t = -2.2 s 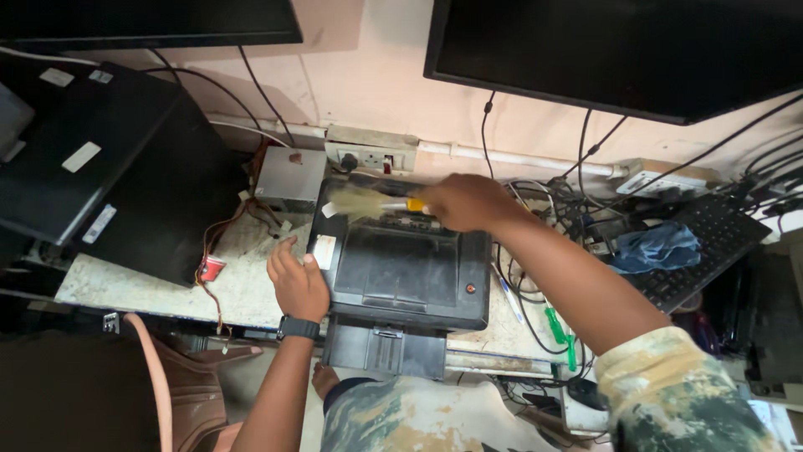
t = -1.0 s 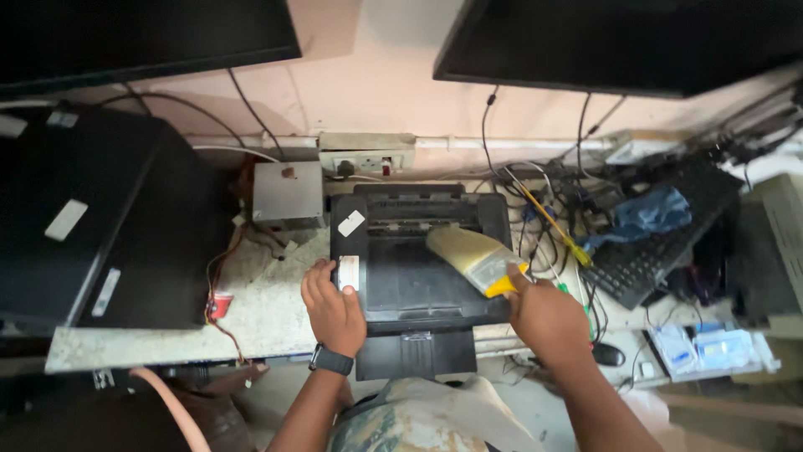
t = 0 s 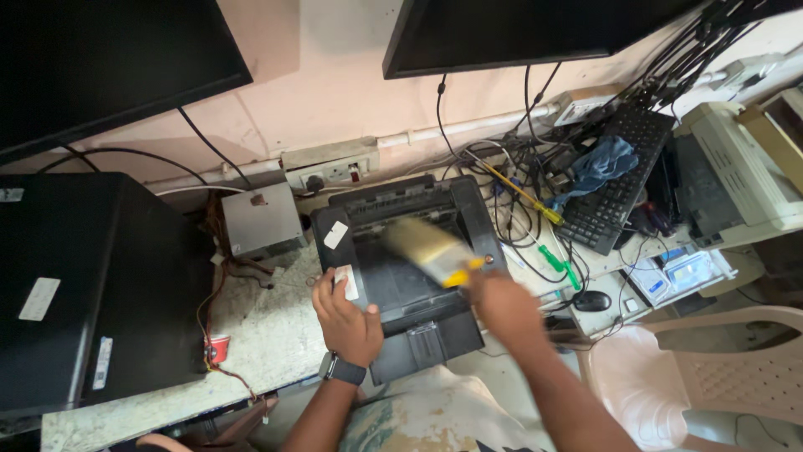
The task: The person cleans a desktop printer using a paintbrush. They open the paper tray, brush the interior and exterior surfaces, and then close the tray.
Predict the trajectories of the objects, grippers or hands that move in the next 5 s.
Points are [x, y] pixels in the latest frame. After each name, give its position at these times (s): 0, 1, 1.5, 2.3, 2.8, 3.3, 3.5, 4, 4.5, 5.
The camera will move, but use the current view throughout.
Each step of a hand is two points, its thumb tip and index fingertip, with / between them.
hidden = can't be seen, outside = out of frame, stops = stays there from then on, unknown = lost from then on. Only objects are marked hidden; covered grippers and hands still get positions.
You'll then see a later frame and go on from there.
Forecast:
yellow-handled paintbrush: [449, 264] [461, 241] [506, 276] [551, 266] [529, 261] [556, 255] [545, 250] [538, 252] [537, 253] [559, 252]
black printer flap with yellow label: [399, 206] [399, 206] [399, 206] [419, 205] [421, 205] [420, 202] [422, 200] [418, 194] [419, 204] [410, 207]
left hand: [372, 303]/[343, 278] [371, 301]/[345, 281] [377, 244]/[357, 219] [392, 225]/[386, 215] [399, 228]/[393, 219] [414, 223]/[412, 201] [413, 213]/[418, 197] [406, 194]/[403, 187] [418, 224]/[415, 211] [431, 265]/[421, 241]
right hand: [467, 289]/[468, 272] [484, 272]/[481, 258] [528, 308]/[523, 284] [565, 296]/[556, 280] [541, 294]/[534, 279] [554, 286]/[555, 278] [548, 280]/[547, 268] [544, 281]/[539, 272] [546, 283]/[537, 274] [569, 283]/[562, 268]

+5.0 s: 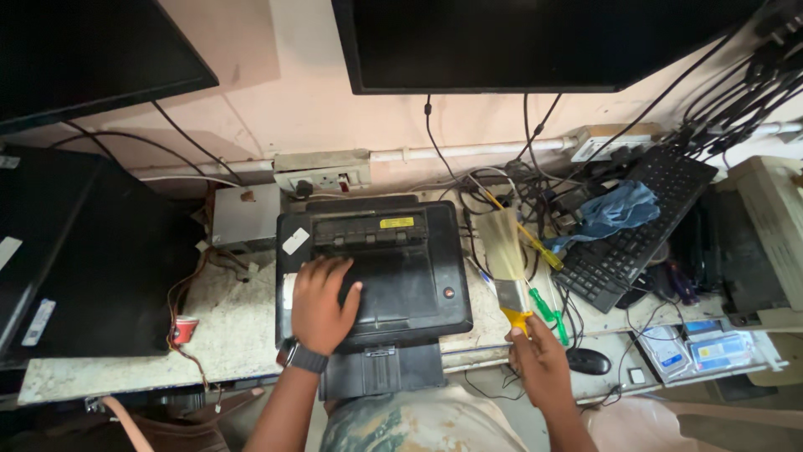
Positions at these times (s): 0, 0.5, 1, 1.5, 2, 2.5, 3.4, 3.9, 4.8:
yellow-handled paintbrush: [512, 294] [425, 225] [297, 255] [318, 199] [339, 197] [354, 206] [420, 231] [338, 260] [361, 291]
left hand: [357, 286]/[348, 260] [326, 317]/[311, 295] [307, 315]/[295, 290] [308, 319]/[298, 293] [306, 319]/[297, 293] [305, 318]/[298, 294] [296, 320]/[291, 292] [288, 324]/[287, 295] [284, 319]/[271, 284]
right hand: [514, 330]/[515, 312] [455, 247]/[454, 235] [325, 286]/[333, 268] [353, 209]/[349, 202] [372, 201]/[365, 192] [389, 212]/[385, 205] [437, 261]/[438, 245] [370, 290]/[374, 272] [386, 327]/[385, 304]

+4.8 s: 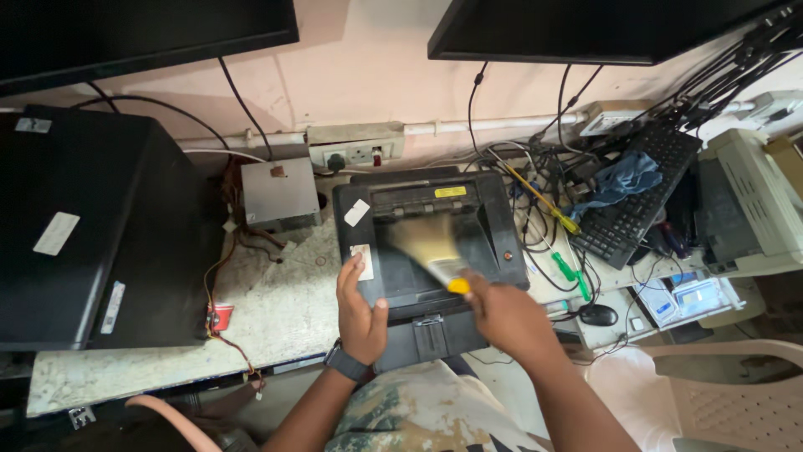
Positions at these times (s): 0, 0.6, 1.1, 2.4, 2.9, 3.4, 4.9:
yellow-handled paintbrush: [444, 266] [420, 343] [429, 326] [478, 253] [531, 217] [473, 281] [660, 437]
left hand: [382, 297]/[359, 262] [321, 227]/[399, 221] [361, 225]/[374, 197] [366, 298]/[366, 278] [356, 300]/[361, 281] [406, 307]/[398, 291] [476, 315]/[467, 299]
right hand: [478, 299]/[469, 277] [458, 346]/[448, 343] [461, 360]/[449, 360] [496, 292]/[498, 260] [546, 247]/[549, 226] [506, 307]/[494, 283] [763, 382]/[728, 328]

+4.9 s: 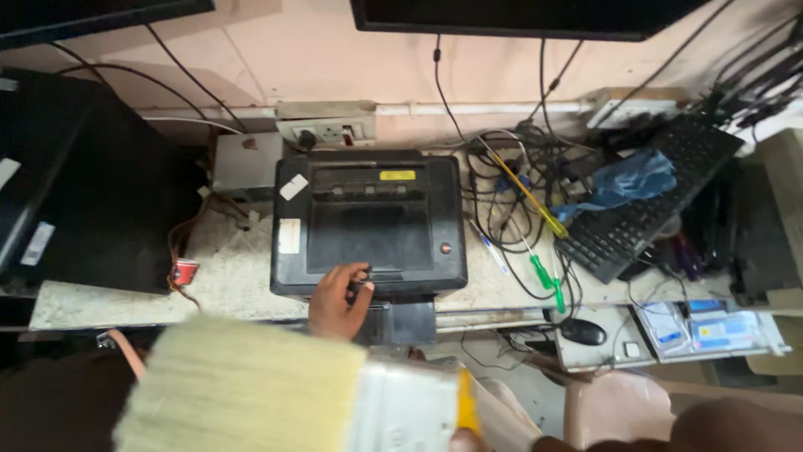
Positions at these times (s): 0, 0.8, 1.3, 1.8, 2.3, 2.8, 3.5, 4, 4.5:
yellow-handled paintbrush: [389, 404] [347, 218] [415, 178] [302, 148] [278, 145] [374, 153] [434, 177] [416, 215] [350, 257]
left hand: [369, 285]/[365, 269] [327, 267]/[330, 256] [304, 254]/[301, 239] [304, 255]/[302, 240] [303, 255]/[299, 238] [302, 256]/[297, 240] [303, 257]/[299, 238] [280, 257]/[281, 243] [360, 292]/[384, 277]
right hand: [534, 376]/[502, 311] [380, 267]/[362, 229] [436, 204]/[435, 187] [330, 140]/[344, 135] [316, 138]/[305, 135] [399, 167]/[410, 161] [461, 216]/[460, 190] [416, 256]/[421, 237] [370, 304]/[369, 273]

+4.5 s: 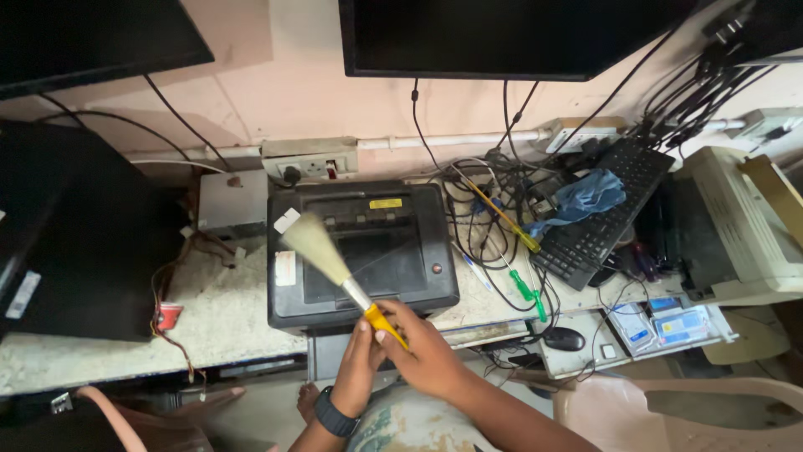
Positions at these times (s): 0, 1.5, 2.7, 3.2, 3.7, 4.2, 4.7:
yellow-handled paintbrush: [354, 291] [323, 409] [326, 403] [314, 412] [328, 393] [326, 395] [349, 409]
left hand: [365, 325]/[385, 308] [324, 439]/[314, 442] [330, 435]/[317, 441] [328, 442]/[322, 435] [332, 435]/[323, 437] [332, 427]/[320, 429] [346, 442]/[336, 446]
right hand: [381, 335]/[377, 305] [470, 384]/[461, 359] [464, 390]/[455, 368] [462, 390]/[453, 370] [461, 392]/[454, 371] [459, 399]/[450, 378] [456, 400]/[449, 378]

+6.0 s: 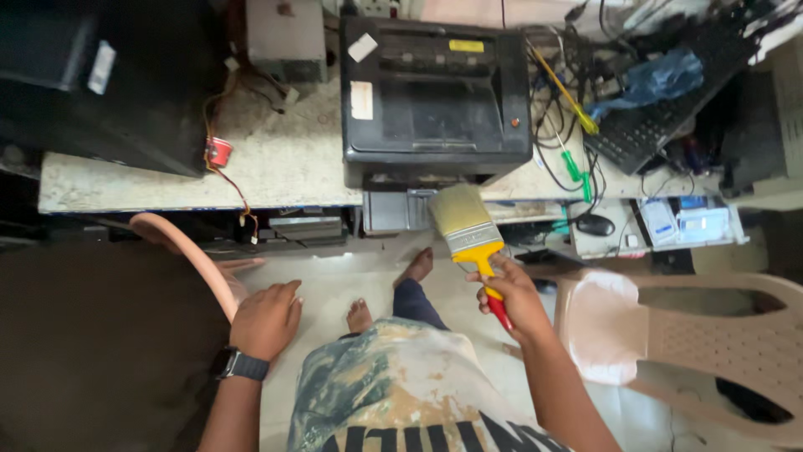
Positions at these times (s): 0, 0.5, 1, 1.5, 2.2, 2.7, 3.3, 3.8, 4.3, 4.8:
yellow-handled paintbrush: [473, 239] [415, 220] [444, 203] [478, 198] [404, 204] [473, 185] [437, 183] [427, 191] [453, 192] [421, 221]
left hand: [299, 303]/[298, 284] [392, 302]/[382, 267] [405, 286]/[400, 256] [388, 284]/[384, 264] [386, 287]/[384, 271] [383, 290]/[382, 276] stops
right hand: [485, 280]/[481, 258] [435, 237]/[434, 218] [463, 218]/[457, 206] [496, 224]/[496, 221] [461, 243]/[458, 226] [498, 232]/[492, 210] [475, 212]/[468, 193] [473, 213]/[463, 196] [478, 222]/[477, 208] [452, 262]/[448, 236]

